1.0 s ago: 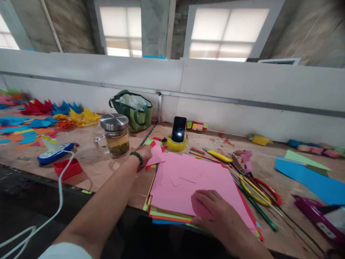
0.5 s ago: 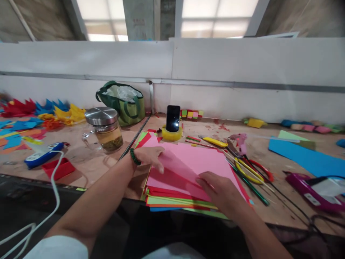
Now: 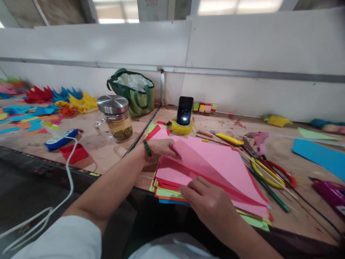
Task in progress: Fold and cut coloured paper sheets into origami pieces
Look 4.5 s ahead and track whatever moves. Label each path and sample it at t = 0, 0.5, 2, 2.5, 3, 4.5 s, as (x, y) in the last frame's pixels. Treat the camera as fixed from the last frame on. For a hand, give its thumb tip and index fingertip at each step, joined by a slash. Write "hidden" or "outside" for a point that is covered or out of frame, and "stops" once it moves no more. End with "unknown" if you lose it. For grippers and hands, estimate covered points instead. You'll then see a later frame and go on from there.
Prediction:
stack of coloured paper with pink top sheet: (210, 173) (212, 174) (214, 172) (213, 177) (216, 172) (219, 174)
left hand: (180, 162)/(181, 161) (180, 163)/(182, 162) (182, 162)/(174, 162) (173, 168)/(172, 165) (175, 170)/(176, 167) (179, 156)/(181, 158)
right hand: (187, 193)/(183, 196) (171, 189)/(173, 188) (168, 169)/(169, 176) (182, 156)/(182, 160) (181, 161)/(181, 163) (178, 203)/(179, 183)

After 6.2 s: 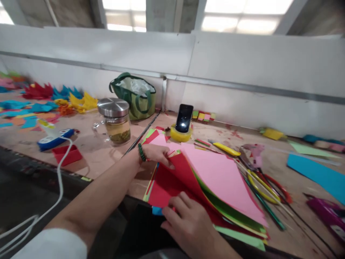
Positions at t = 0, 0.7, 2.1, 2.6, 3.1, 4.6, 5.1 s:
blue paper sheet: (157, 212) (157, 212) (177, 194) (181, 176) (181, 176) hidden hidden
stack of coloured paper with pink top sheet: (216, 186) (236, 188) (223, 185) (219, 186) (221, 184) (214, 193) (212, 197)
left hand: (173, 173)/(178, 170) (177, 173)/(171, 172) (177, 166)/(177, 167) (172, 173)/(168, 169) unknown
right hand: (166, 217)/(166, 217) (169, 199)/(174, 206) (192, 195)/(186, 191) (197, 182)/(193, 182) (195, 182)/(192, 183) unknown

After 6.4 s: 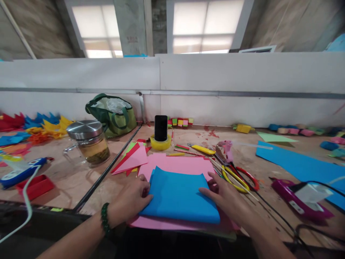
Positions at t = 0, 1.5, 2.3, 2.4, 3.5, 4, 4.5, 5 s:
blue paper sheet: (180, 196) (177, 190) (176, 200) (176, 202) (169, 203) (173, 198) (170, 204) (171, 203)
left hand: (152, 194)/(145, 198) (153, 172)/(154, 168) (149, 175)/(151, 175) (147, 174)/(151, 177) (144, 179)/(141, 181) (142, 177)/(137, 186) (141, 180)/(135, 189) (141, 181)/(136, 188)
right hand: (201, 185)/(205, 172) (206, 171)/(202, 167) (205, 177)/(203, 169) (205, 178)/(204, 170) (203, 178)/(203, 178) (203, 181)/(206, 176) (206, 179)/(206, 179) (205, 180)/(207, 180)

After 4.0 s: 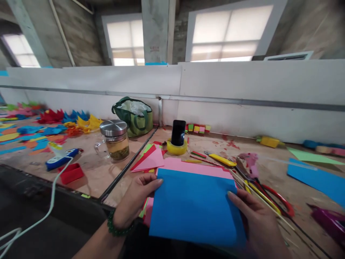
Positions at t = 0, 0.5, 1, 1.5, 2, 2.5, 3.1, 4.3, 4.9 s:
blue paper sheet: (195, 207) (192, 212) (193, 211) (198, 210) (198, 210) (193, 211) (197, 193) (197, 202) (200, 196)
left hand: (165, 180)/(158, 187) (163, 182)/(156, 190) (165, 183)/(158, 189) (164, 180)/(158, 189) (163, 180)/(158, 189) (165, 182)/(157, 189) (175, 167)/(170, 169) (191, 197)/(198, 188) (192, 212)/(200, 184)
right hand: (228, 194)/(230, 190) (232, 193)/(231, 193) (231, 194)/(232, 194) (230, 193)/(234, 193) (230, 193)/(233, 192) (232, 194)/(231, 192) (222, 184)/(224, 174) (213, 200)/(196, 199) (210, 226)/(192, 221)

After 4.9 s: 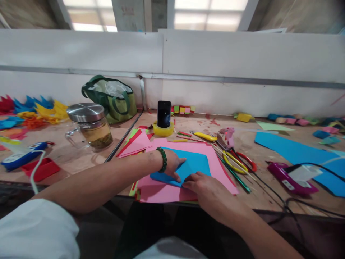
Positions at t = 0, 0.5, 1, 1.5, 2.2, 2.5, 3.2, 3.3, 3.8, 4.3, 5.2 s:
green craft knife: (237, 178) (237, 178) (237, 178) (237, 178) (237, 178) (237, 178) (237, 178) (237, 178) (237, 178) (237, 178) (233, 171)
left hand: (180, 183)/(186, 159) (184, 170)/(185, 160) (185, 178)/(186, 160) (188, 190)/(188, 159) (188, 191)/(188, 159) (187, 191)/(188, 159) (159, 196)/(164, 185) (153, 195)/(159, 184) (153, 196)/(155, 185) (154, 198)/(156, 183) (184, 195)/(190, 178)
right hand: (195, 190)/(180, 189) (206, 190)/(195, 192) (196, 190)/(181, 187) (205, 197)/(201, 203) (215, 198)/(204, 200) (227, 196)/(214, 200) (202, 197)/(191, 198) (207, 196)/(195, 197) (207, 196)/(195, 197) (202, 196)/(196, 199) (239, 176)/(239, 182)

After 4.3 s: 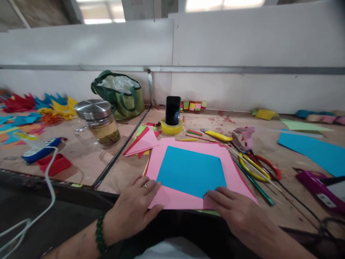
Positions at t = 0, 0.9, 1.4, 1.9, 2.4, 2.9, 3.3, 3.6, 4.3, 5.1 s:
green craft knife: (260, 189) (249, 178) (272, 190) (240, 170) (249, 198) (254, 205) (251, 205) (256, 206) (272, 219) (261, 220)
left hand: (161, 203)/(163, 186) (194, 202)/(201, 183) (200, 174)/(194, 152) (199, 174)/(191, 155) (200, 171)/(194, 151) unknown
right hand: (215, 206)/(207, 207) (259, 185)/(260, 191) (290, 204)/(288, 208) (253, 175)/(247, 176) (256, 204)/(255, 203) (260, 210)/(257, 208) (258, 210)/(255, 208) (263, 211)/(257, 209) (278, 223)/(271, 220) (265, 221)/(258, 219)

